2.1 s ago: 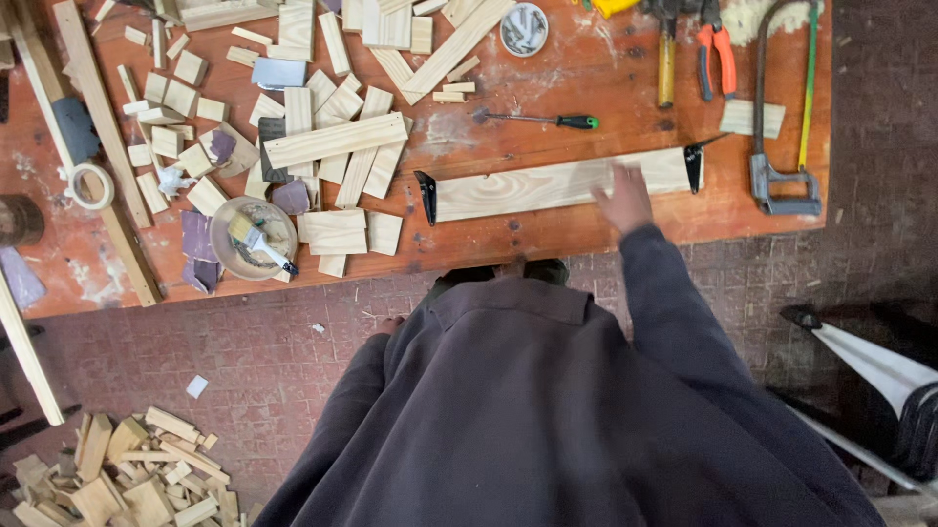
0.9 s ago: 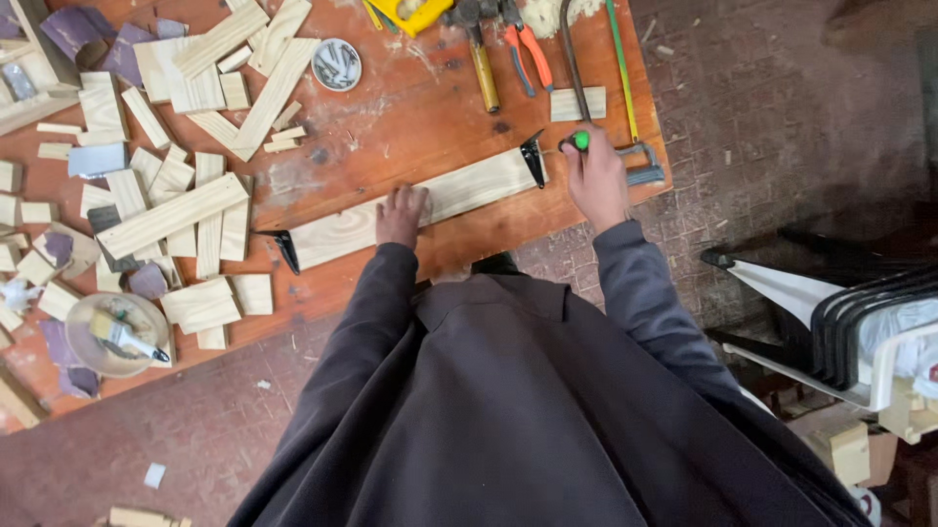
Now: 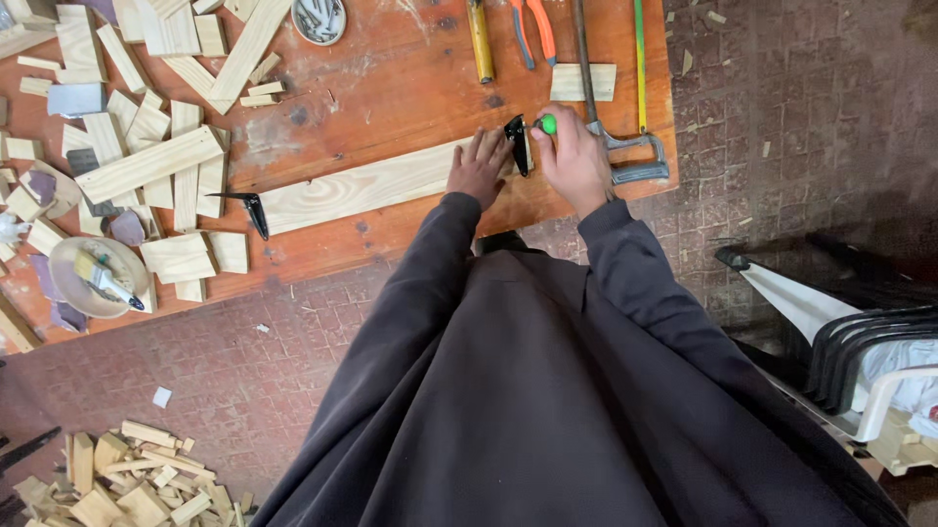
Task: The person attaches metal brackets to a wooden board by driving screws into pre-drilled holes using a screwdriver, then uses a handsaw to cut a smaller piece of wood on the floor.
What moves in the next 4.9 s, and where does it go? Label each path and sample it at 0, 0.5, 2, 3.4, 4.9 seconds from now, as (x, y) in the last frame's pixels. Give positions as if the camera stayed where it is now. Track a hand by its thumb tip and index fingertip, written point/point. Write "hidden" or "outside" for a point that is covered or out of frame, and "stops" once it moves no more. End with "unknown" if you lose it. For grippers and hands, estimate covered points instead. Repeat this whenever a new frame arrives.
green and black screwdriver: (539, 126) (542, 125) (509, 133) (557, 143) (529, 137)
right hand: (535, 130)/(542, 116) (542, 131)/(546, 116) (513, 143)/(534, 131) (597, 174)/(576, 140) (545, 129)/(545, 133)

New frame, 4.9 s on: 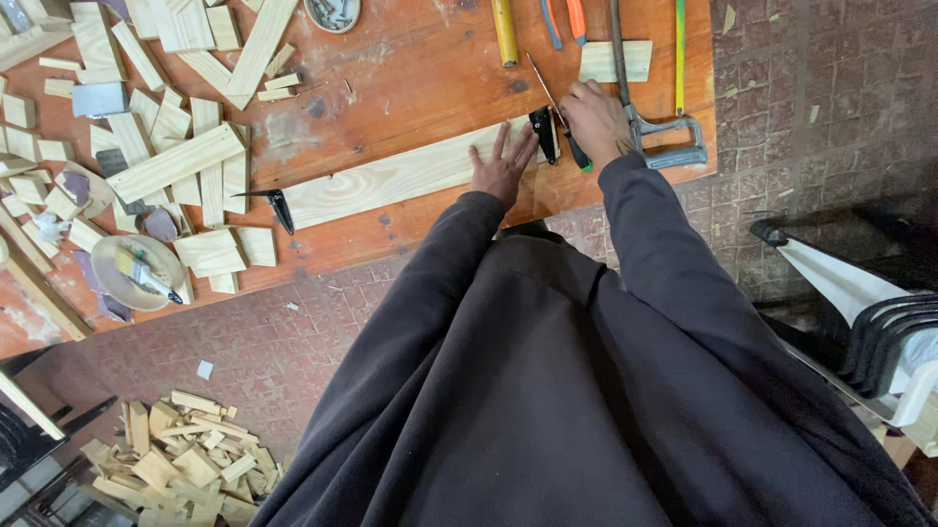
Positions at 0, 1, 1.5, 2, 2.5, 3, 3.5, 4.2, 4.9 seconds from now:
green and black screwdriver: (561, 117) (561, 117) (561, 117) (561, 117) (603, 137) (547, 128) (537, 132) (523, 126) (530, 130)
long pine board: (413, 173) (402, 171) (376, 174) (406, 172) stops
left hand: (509, 173)/(537, 135) (517, 172)/(536, 137) (500, 177)/(506, 166) (532, 144)/(526, 124) (536, 130)/(532, 127) (537, 129)/(532, 131) (538, 132)/(536, 132) (544, 129)/(539, 131) (546, 129)/(540, 134)

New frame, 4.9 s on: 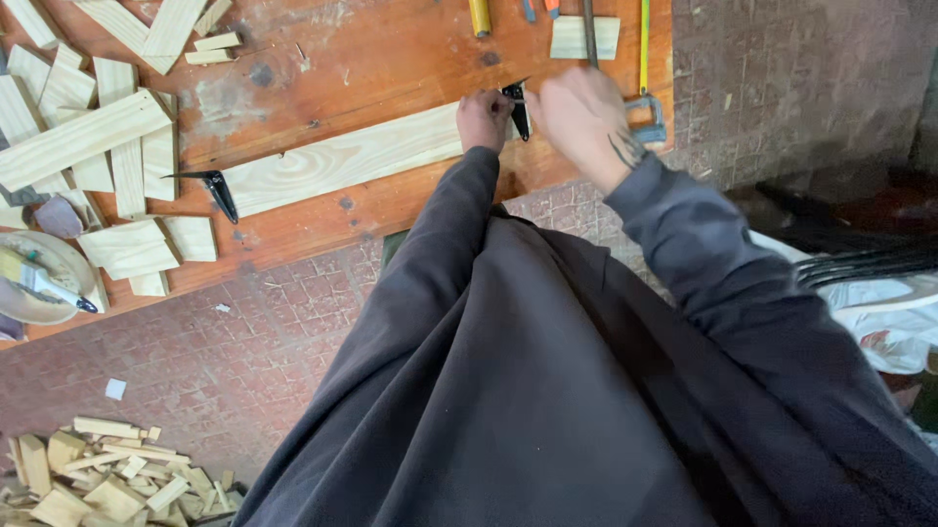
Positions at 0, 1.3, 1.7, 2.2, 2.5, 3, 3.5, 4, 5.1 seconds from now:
green and black screwdriver: (525, 100) (594, 128) (565, 103) (540, 113) (540, 113) (540, 113) (540, 113) (524, 126) outside
black metal L-bracket: (517, 105) (517, 105) (517, 105) (517, 105) (503, 99) (346, 0) (346, 30) stops
left hand: (510, 108)/(504, 112) (502, 108)/(498, 105) (423, 84)/(421, 82) (288, 11)/outside (412, 167)/(404, 149) (374, 288)/(362, 281) (377, 253)/(369, 248) (265, 207)/(265, 201) (215, 187)/(221, 180)
right hand: (524, 92)/(566, 116) (596, 152)/(601, 140) (570, 141)/(578, 130) (556, 142)/(577, 113) (513, 70)/(505, 62) (380, 25)/(392, 29) (529, 109)/(556, 89) (547, 139)/(562, 134) (90, 215)/(100, 203)

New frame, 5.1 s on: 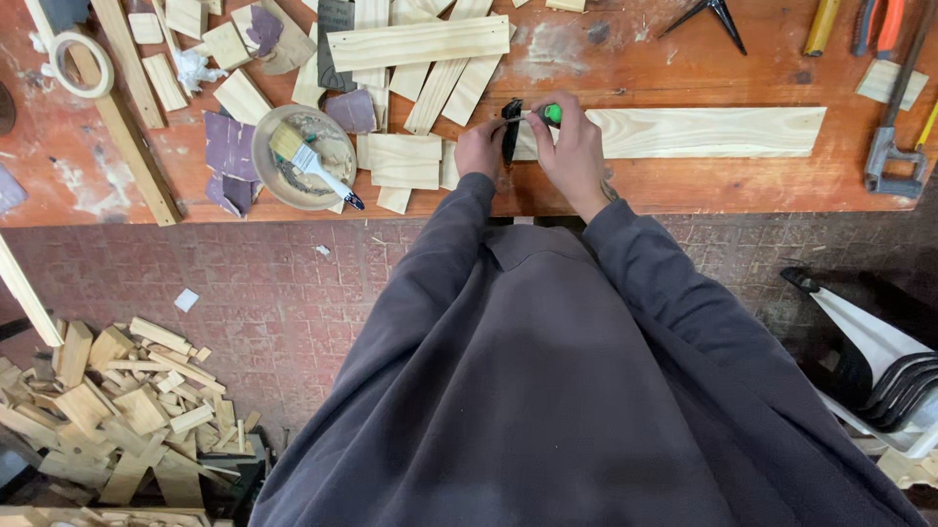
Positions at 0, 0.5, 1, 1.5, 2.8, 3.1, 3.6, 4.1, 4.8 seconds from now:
green and black screwdriver: (536, 114) (526, 113) (538, 115) (547, 117) hidden (520, 137) (529, 136) (538, 135) (724, 140)
black metal L-bracket: (510, 122) (510, 125) (511, 127) (515, 124) (513, 141) (514, 132) (511, 135) (512, 130) (507, 120)
left hand: (503, 128)/(504, 123) (503, 129)/(505, 126) (506, 128)/(510, 127) (507, 126)/(507, 124) (508, 129)/(509, 125) (508, 130)/(511, 122) (505, 128)/(507, 122) (504, 127)/(502, 124) (550, 140)/(547, 137)
right hand: (530, 115)/(539, 107) (519, 117)/(522, 96) (550, 113)/(550, 125) (557, 114)/(561, 136) (547, 116)/(535, 115) (517, 123)/(522, 101) (547, 134)/(527, 121) (533, 129)/(538, 116) (678, 156)/(678, 148)

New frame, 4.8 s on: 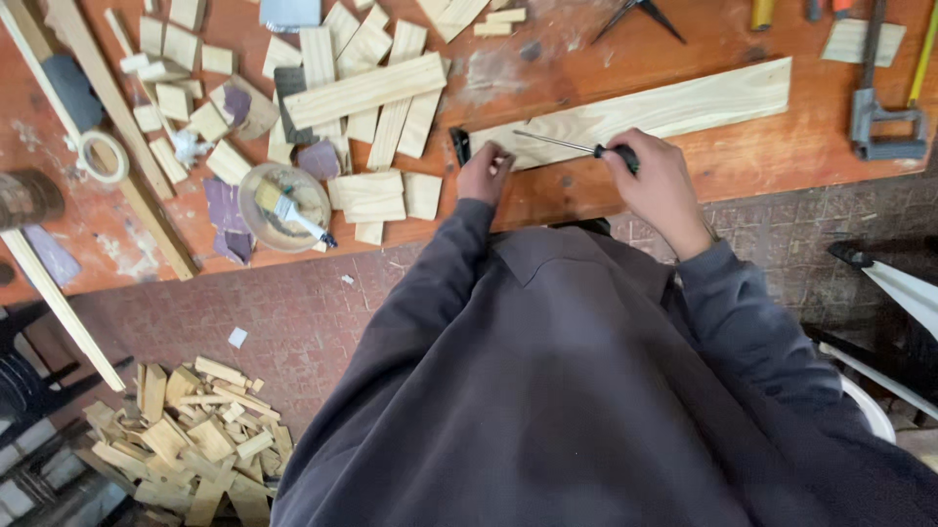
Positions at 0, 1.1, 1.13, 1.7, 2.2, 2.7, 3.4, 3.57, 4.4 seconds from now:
green and black screwdriver: (586, 148) (502, 126) (495, 128) (477, 131) (470, 137) (469, 141) (453, 141) (450, 139) (461, 147)
left hand: (506, 154)/(501, 152) (462, 167)/(449, 158) (463, 164)/(447, 154) (468, 149)/(454, 137) (469, 151)/(456, 133) (470, 150)/(463, 131) (476, 147)/(470, 125) (470, 150)/(472, 135) (474, 151)/(466, 125)
right hand: (600, 158)/(601, 149) (498, 135)/(505, 115) (491, 133)/(497, 116) (461, 134)/(467, 125) (461, 140)/(464, 131) (458, 146)/(459, 133) (475, 141)/(465, 148) (456, 152)/(445, 153) (468, 162)/(447, 139)

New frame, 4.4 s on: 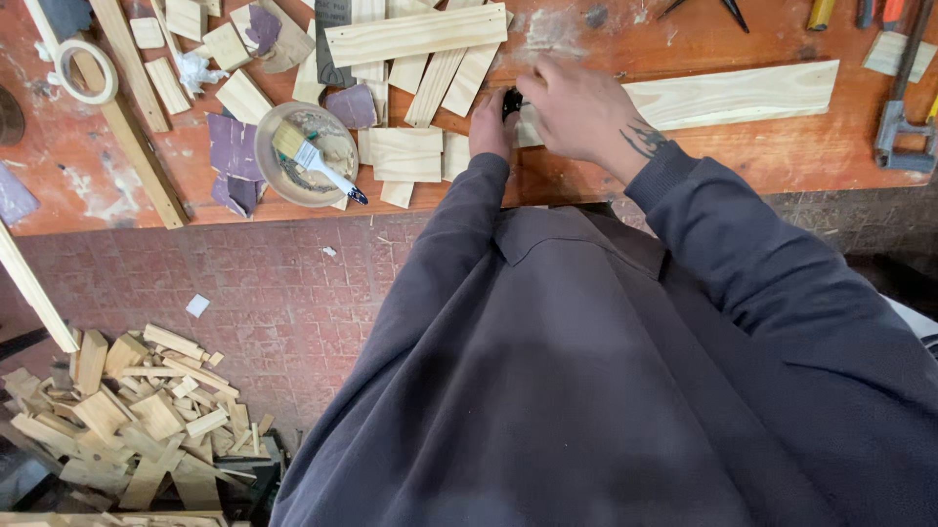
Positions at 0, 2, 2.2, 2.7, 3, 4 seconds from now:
green and black screwdriver: (525, 102) (617, 15) stops
black metal L-bracket: (510, 102) (497, 104) (526, 95) outside outside outside
left hand: (511, 117)/(506, 88) (503, 128)/(495, 126) (527, 119)/(518, 116) (648, 44)/(654, 13) (629, 132)/(622, 115) (550, 236)/(544, 235)
right hand: (543, 116)/(525, 88) outside outside outside/(743, 3) outside outside

